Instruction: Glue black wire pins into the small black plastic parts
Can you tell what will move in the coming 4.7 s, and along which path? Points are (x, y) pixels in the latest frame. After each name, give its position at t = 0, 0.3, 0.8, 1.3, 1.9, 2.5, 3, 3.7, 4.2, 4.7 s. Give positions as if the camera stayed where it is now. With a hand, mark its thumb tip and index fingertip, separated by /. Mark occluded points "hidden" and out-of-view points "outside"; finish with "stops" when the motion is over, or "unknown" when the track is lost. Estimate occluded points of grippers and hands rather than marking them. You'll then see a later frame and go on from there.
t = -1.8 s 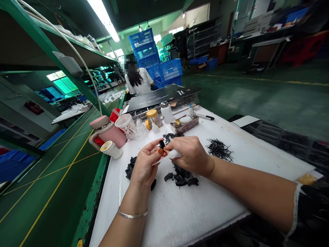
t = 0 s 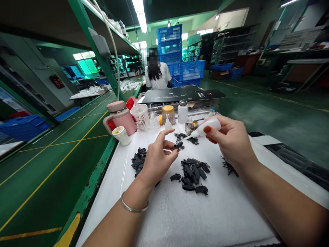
white glue bottle with nozzle: (208, 127) (204, 130) (206, 129) (206, 129) (209, 123) (194, 140) (197, 139) (200, 143) (198, 145) (207, 135)
small curved black plastic part: (178, 145) (179, 146) (178, 146) (178, 146) (178, 143) (180, 144) (181, 142) (183, 152) (181, 153) (188, 140)
small curved black plastic part: hidden hidden hidden hidden hidden hidden hidden (156, 182) (165, 170) (159, 166)
left hand: (178, 150)/(174, 131) (179, 151)/(176, 131) (179, 151)/(176, 131) (179, 151)/(176, 131) (179, 149)/(174, 129) (177, 149)/(176, 129) (184, 148)/(182, 146) (159, 174)/(157, 172) (164, 173)/(165, 171) (168, 152)/(168, 152)
right hand: (203, 127)/(202, 129) (197, 130)/(200, 133) (199, 130)/(200, 131) (198, 130)/(200, 132) (207, 121)/(209, 120) (183, 147)/(184, 142) (182, 144)/(185, 143) (184, 147)/(189, 153) (182, 149)/(188, 156) (190, 137)/(196, 145)

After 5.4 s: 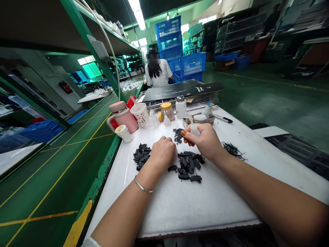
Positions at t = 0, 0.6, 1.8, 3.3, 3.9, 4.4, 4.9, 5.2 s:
white glue bottle with nozzle: (195, 131) (189, 137) (189, 139) (188, 139) (179, 142) (188, 142) (203, 124) (219, 132)
small curved black plastic part: (178, 137) (175, 143) (174, 145) (174, 146) (176, 154) (180, 156) hidden hidden
left hand: (173, 148)/(173, 152) (163, 135)/(164, 135) (170, 136)/(170, 139) (172, 139)/(171, 141) (174, 148)/(177, 140) (154, 132)/(153, 133) (146, 153)/(149, 152) (148, 147)/(148, 146)
right hand: (180, 131)/(186, 139) (176, 139)/(181, 146) (174, 144)/(180, 149) (173, 145)/(181, 150) (175, 150)/(184, 155) (177, 155)/(186, 156) (193, 129)/(201, 134) (218, 141)/(216, 140)

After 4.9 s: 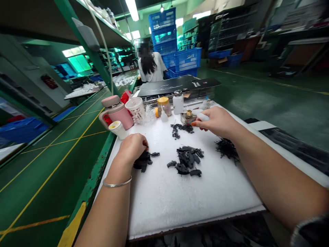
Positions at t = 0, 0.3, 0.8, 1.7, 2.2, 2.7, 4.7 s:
white glue bottle with nozzle: (203, 117) (218, 126) (213, 134) (192, 128) (191, 129) (197, 131) (206, 110)
small curved black plastic part: hidden hidden hidden (177, 141) (172, 136) (171, 135) (172, 133)
left hand: (144, 149)/(147, 148) (145, 144)/(145, 143) (153, 138)/(150, 137) (177, 137)/(173, 138) (171, 132)/(172, 135) (173, 134)/(173, 129) (175, 136)/(168, 130)
right hand: (192, 124)/(201, 128) (217, 135)/(214, 134) (217, 143)/(215, 139) (181, 138)/(182, 137) (175, 134)/(179, 135) (179, 133)/(184, 135) (195, 113)/(188, 108)

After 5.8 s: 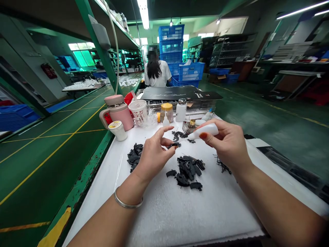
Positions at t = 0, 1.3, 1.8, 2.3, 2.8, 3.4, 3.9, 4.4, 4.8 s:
white glue bottle with nozzle: (206, 131) (200, 134) (201, 135) (206, 133) (202, 134) (198, 143) (199, 144) (204, 141) (205, 140)
small curved black plastic part: (176, 145) (177, 144) (184, 139) (187, 136) (187, 138) (181, 149) (181, 149) (185, 146) (186, 145)
left hand: (175, 147)/(174, 128) (181, 148)/(169, 122) (177, 141)/(170, 126) (172, 149)/(177, 149) (172, 146)/(175, 148) (174, 140)/(171, 140) (174, 140)/(170, 141) (174, 140)/(173, 143) (173, 141)/(169, 141)
right hand: (197, 133)/(198, 133) (187, 141)/(191, 133) (187, 137)/(191, 144) (191, 132)/(195, 140) (188, 136)/(192, 142) (184, 146)/(189, 152) (183, 148)/(189, 153) (186, 144)/(191, 150) (187, 144)/(192, 149)

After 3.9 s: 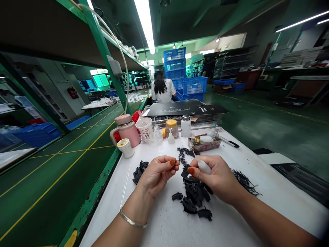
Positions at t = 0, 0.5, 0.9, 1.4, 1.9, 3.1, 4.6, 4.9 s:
white glue bottle with nozzle: (204, 167) (208, 164) (209, 163) (209, 163) (208, 171) (203, 176) stops
small curved black plastic part: (185, 172) (188, 169) (189, 168) (189, 169) (187, 177) (184, 183) stops
left hand: (177, 162)/(174, 162) (177, 162)/(177, 164) (177, 163)/(174, 161) (177, 167)/(173, 163) (175, 170)/(171, 169) (177, 169)/(174, 166) (177, 170)/(174, 169) (179, 170)/(177, 166)
right hand: (187, 171)/(194, 176) (189, 167)/(196, 173) (191, 167)/(197, 172) (191, 167)/(198, 173) (190, 176)/(197, 182) (187, 181)/(195, 188) (186, 181)/(190, 185) (186, 180)/(192, 186)

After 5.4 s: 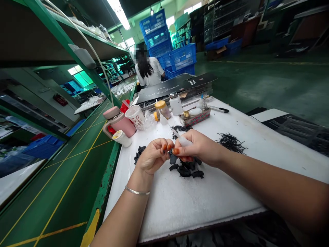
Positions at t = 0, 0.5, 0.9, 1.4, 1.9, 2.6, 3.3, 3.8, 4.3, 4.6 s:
white glue bottle with nozzle: (184, 142) (183, 142) (182, 144) (182, 145) (181, 146) (181, 148) (182, 152) (184, 141) (188, 159) (187, 160)
small curved black plastic part: (173, 158) (175, 158) (174, 159) (174, 160) (174, 159) (175, 158) (176, 161) (172, 153) (169, 152) (169, 152)
left hand: (167, 149)/(163, 151) (167, 152)/(164, 154) (169, 156)/(165, 156) (170, 158)/(165, 158) (172, 158)/(167, 158) (171, 154)/(168, 157) (170, 159)/(171, 161) (169, 150)/(165, 151) (161, 148)/(158, 148) (162, 151)/(160, 152)
right hand: (172, 153)/(180, 156) (175, 153)/(183, 155) (174, 154)/(182, 159) (175, 156)/(181, 161) (176, 156)/(181, 160) (177, 156)/(177, 156) (177, 159)/(177, 160) (172, 151)/(179, 152) (173, 158)/(177, 159) (177, 156)/(176, 158)

